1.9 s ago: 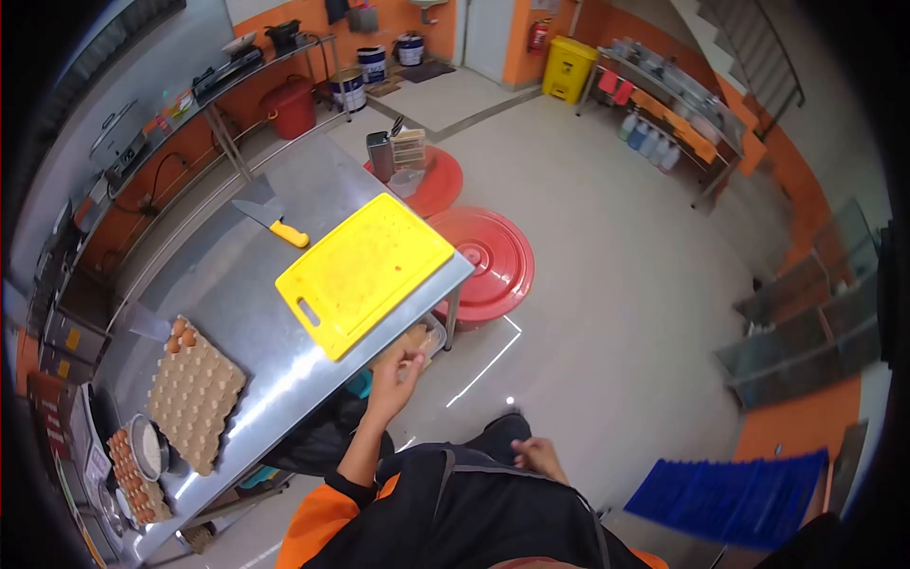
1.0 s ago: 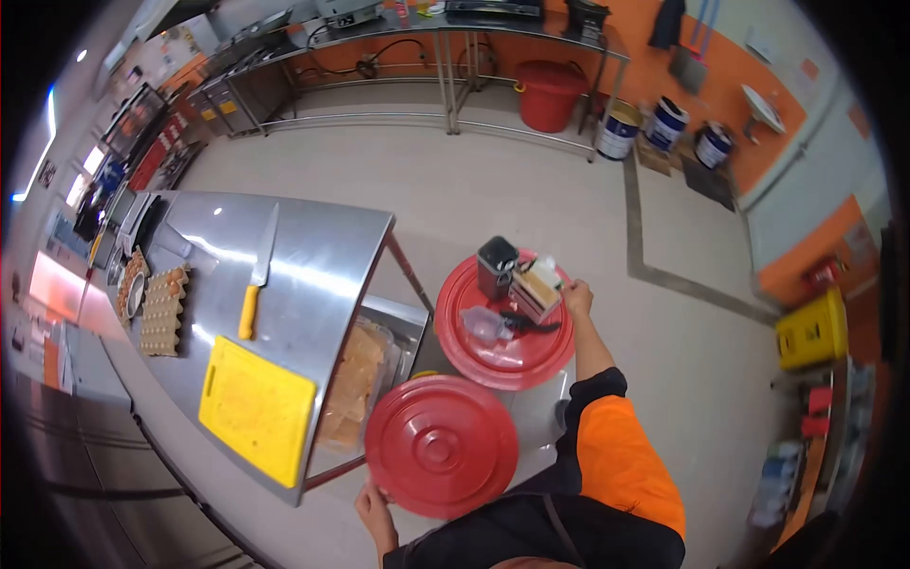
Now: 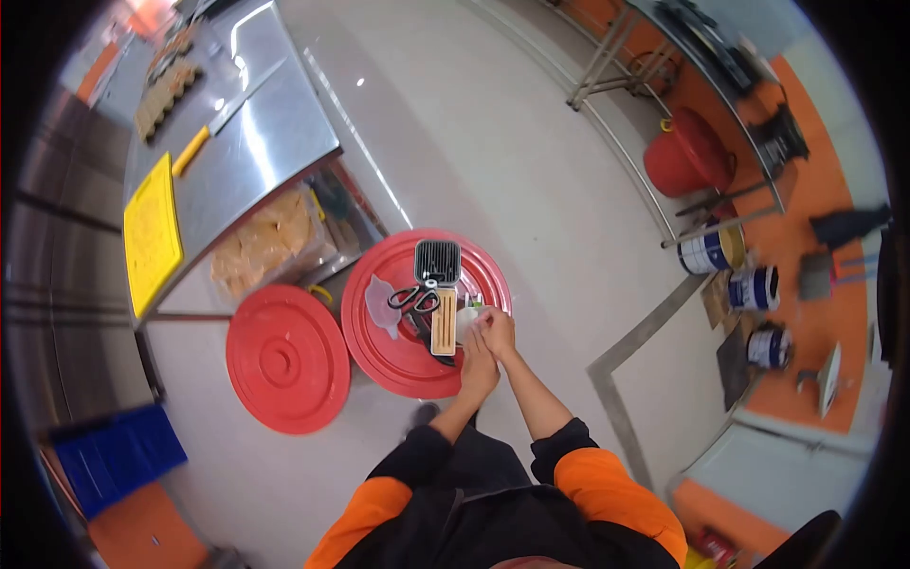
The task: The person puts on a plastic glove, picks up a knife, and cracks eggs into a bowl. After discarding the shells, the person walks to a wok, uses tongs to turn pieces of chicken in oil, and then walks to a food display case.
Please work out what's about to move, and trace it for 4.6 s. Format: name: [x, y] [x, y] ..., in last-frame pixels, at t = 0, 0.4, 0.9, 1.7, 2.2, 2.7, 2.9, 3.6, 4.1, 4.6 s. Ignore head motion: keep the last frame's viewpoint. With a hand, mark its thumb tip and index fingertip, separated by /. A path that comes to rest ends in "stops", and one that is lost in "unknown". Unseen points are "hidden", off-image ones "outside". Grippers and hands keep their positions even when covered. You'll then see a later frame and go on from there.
left hand: [486, 348]/[475, 326] [481, 326]/[464, 304] [489, 319]/[467, 313] [604, 101]/[595, 104] outside outside outside outside outside outside
right hand: [480, 319]/[482, 316] [490, 323]/[491, 320] [575, 278]/[576, 286] [627, 104]/[630, 107] outside outside outside outside outside outside

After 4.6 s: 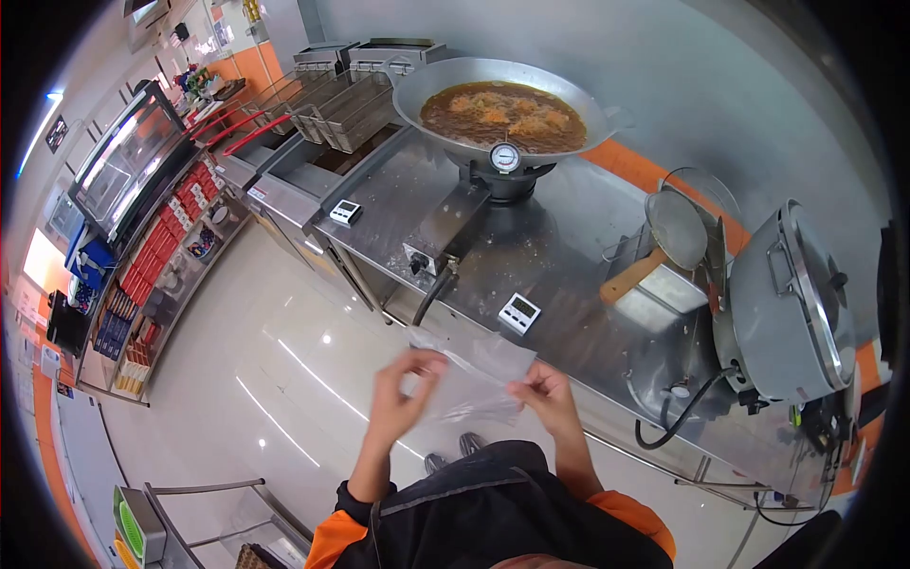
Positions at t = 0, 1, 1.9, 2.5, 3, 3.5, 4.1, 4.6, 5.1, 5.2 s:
left hand: [441, 371]/[437, 361] [401, 398]/[433, 376] [434, 386]/[449, 361] [352, 360]/[387, 315] [390, 380]/[464, 377] [368, 429]/[459, 464] [310, 443]/[354, 381] outside unknown
right hand: [508, 387]/[523, 391] [430, 437]/[436, 434] [432, 420]/[428, 405] [437, 423]/[436, 414] [459, 437]/[445, 424] [417, 428]/[406, 436] [385, 443]/[366, 463] outside outside outside

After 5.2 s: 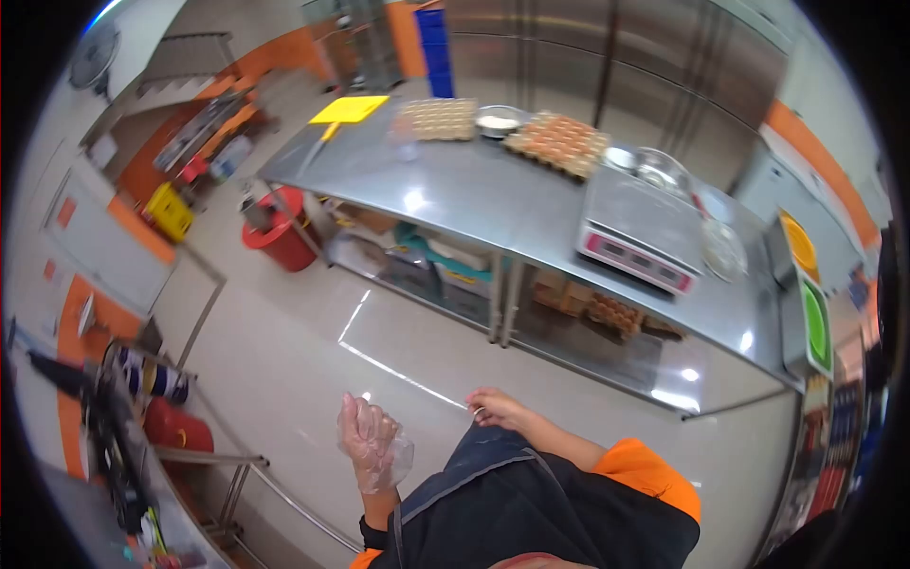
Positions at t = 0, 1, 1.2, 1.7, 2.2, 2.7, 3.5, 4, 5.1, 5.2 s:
yellow-handled knife: [316, 148] [316, 148] [316, 148] [290, 149] [245, 142] [267, 137] [298, 104] [428, 68] [525, 112] [526, 105]
left hand: [341, 396]/[358, 429] [158, 302]/[164, 306] [166, 249]/[170, 254] [171, 229]/[174, 237] [194, 159]/[197, 163] [237, 133]/[239, 137] [357, 61]/[363, 64] [431, 60]/[434, 61] [587, 134]/[585, 137] [587, 139]/[585, 143]
right hand: [468, 400]/[466, 400] [299, 152]/[303, 152] [330, 133]/[339, 132] [302, 141]/[307, 138] [252, 139]/[254, 135] [269, 134]/[270, 137] [313, 93]/[314, 96] [426, 62]/[423, 65] [547, 103]/[544, 106] [554, 102]/[550, 105]

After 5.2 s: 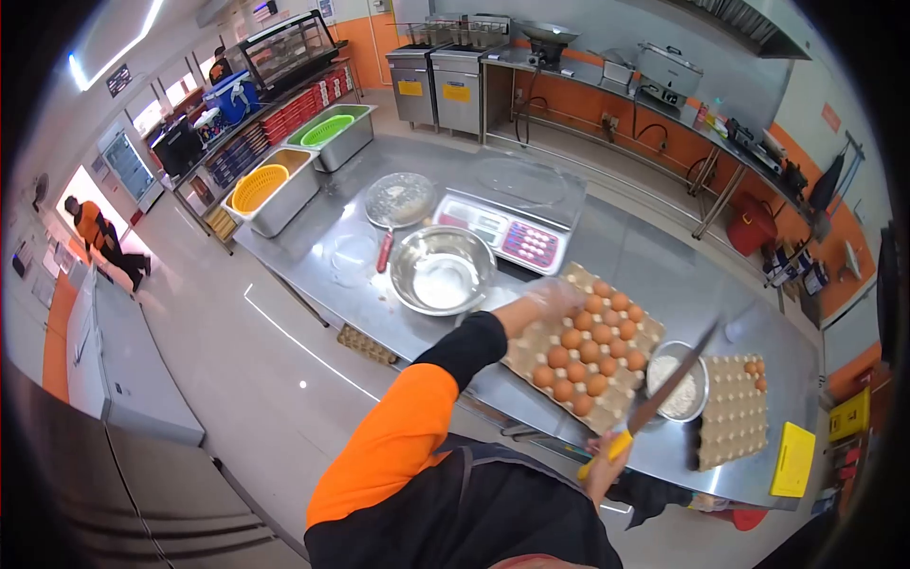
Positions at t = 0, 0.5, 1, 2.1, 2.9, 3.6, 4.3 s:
yellow-handled knife: [661, 394] [602, 358] [374, 222] [360, 247] [374, 214] [356, 206] [367, 214]
brown egg: hidden [540, 257] [302, 214] [341, 230] [337, 230] [338, 229] [349, 234]
left hand: [571, 312]/[574, 306] [549, 272]/[559, 253] [301, 216]/[314, 221] [349, 243]/[359, 243] [342, 249]/[352, 238] [347, 250]/[356, 244] [348, 253]/[363, 247]
right hand: [609, 432]/[610, 434] [535, 377]/[539, 385] [360, 259]/[366, 257] [343, 285]/[354, 292] [349, 248]/[364, 249] [343, 244]/[356, 241] [354, 252]/[365, 246]

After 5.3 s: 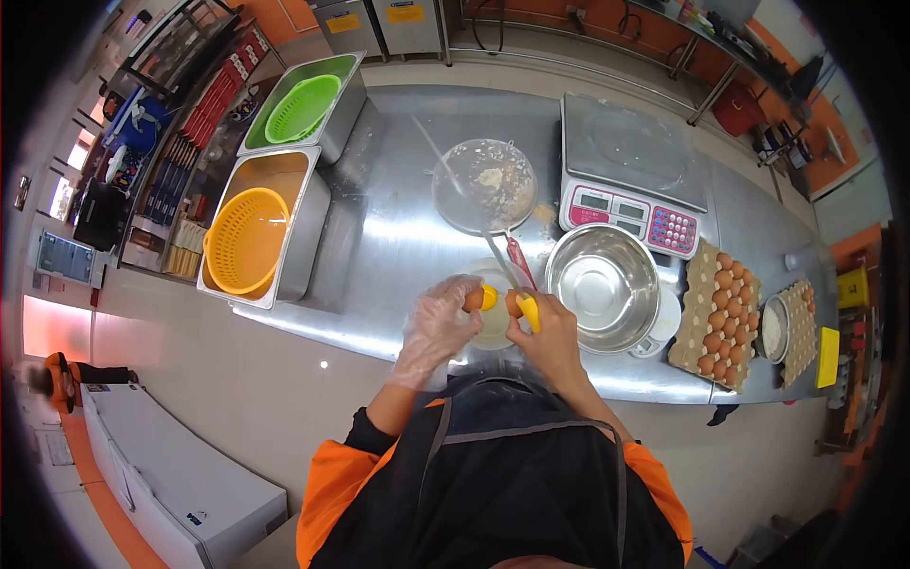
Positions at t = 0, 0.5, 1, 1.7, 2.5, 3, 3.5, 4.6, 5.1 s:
yellow-handled knife: [483, 235] [511, 231] [634, 278] [775, 378] [727, 287] [668, 246] [665, 220] [705, 264] [731, 301]
brown egg: [481, 299] [483, 286] [550, 290] [705, 314] stops
clear plastic bowl: [486, 309] [486, 309] [486, 309] [486, 309] [481, 296] [530, 276] [605, 271] [622, 272] [680, 313]
left hand: [475, 313]/[478, 282] [469, 292]/[474, 280] [555, 289]/[562, 279] [721, 307]/[711, 305] [454, 321]/[455, 343] [494, 301]/[479, 331] [566, 296]/[553, 322] [594, 258]/[577, 254] [644, 338]/[636, 313]
right hand: [515, 319]/[520, 290] [490, 301]/[496, 283] [599, 344]/[605, 329] [750, 401]/[740, 401] [716, 332]/[700, 338] [650, 296]/[644, 284] [652, 262]/[641, 260] [698, 295]/[684, 290] [720, 328]/[709, 323]

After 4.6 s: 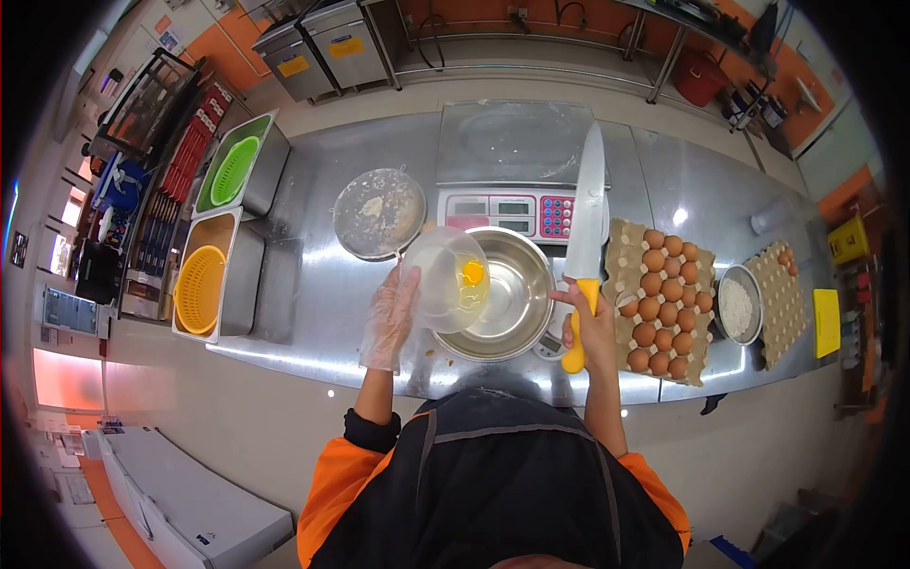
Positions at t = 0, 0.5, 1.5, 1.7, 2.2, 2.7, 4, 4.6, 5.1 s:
yellow-handled knife: [584, 249] [635, 285] [689, 320] [701, 330] [720, 380] [729, 398] [727, 416] [707, 365] [417, 334]
clear plastic bowl: [445, 279] [500, 311] [377, 321] [383, 326] [380, 318] stops
brown egg: [644, 334] [644, 334] [644, 334] [644, 334] [644, 334] [646, 335] [647, 333] [640, 294] [380, 319]
left hand: [418, 270]/[421, 267] [491, 343]/[471, 319] [352, 338]/[365, 338] [365, 331]/[359, 352] [656, 347]/[659, 336] [659, 343]/[661, 342] [655, 344]/[659, 343] [652, 314]/[661, 289] [362, 327]/[375, 314]
right hand: [574, 287]/[565, 283] [621, 320]/[612, 315] [667, 344]/[657, 349] [679, 355]/[669, 358] [696, 403]/[686, 402] [706, 418]/[698, 413] [704, 432]/[697, 425] [680, 402]/[672, 401] [452, 385]/[462, 369]

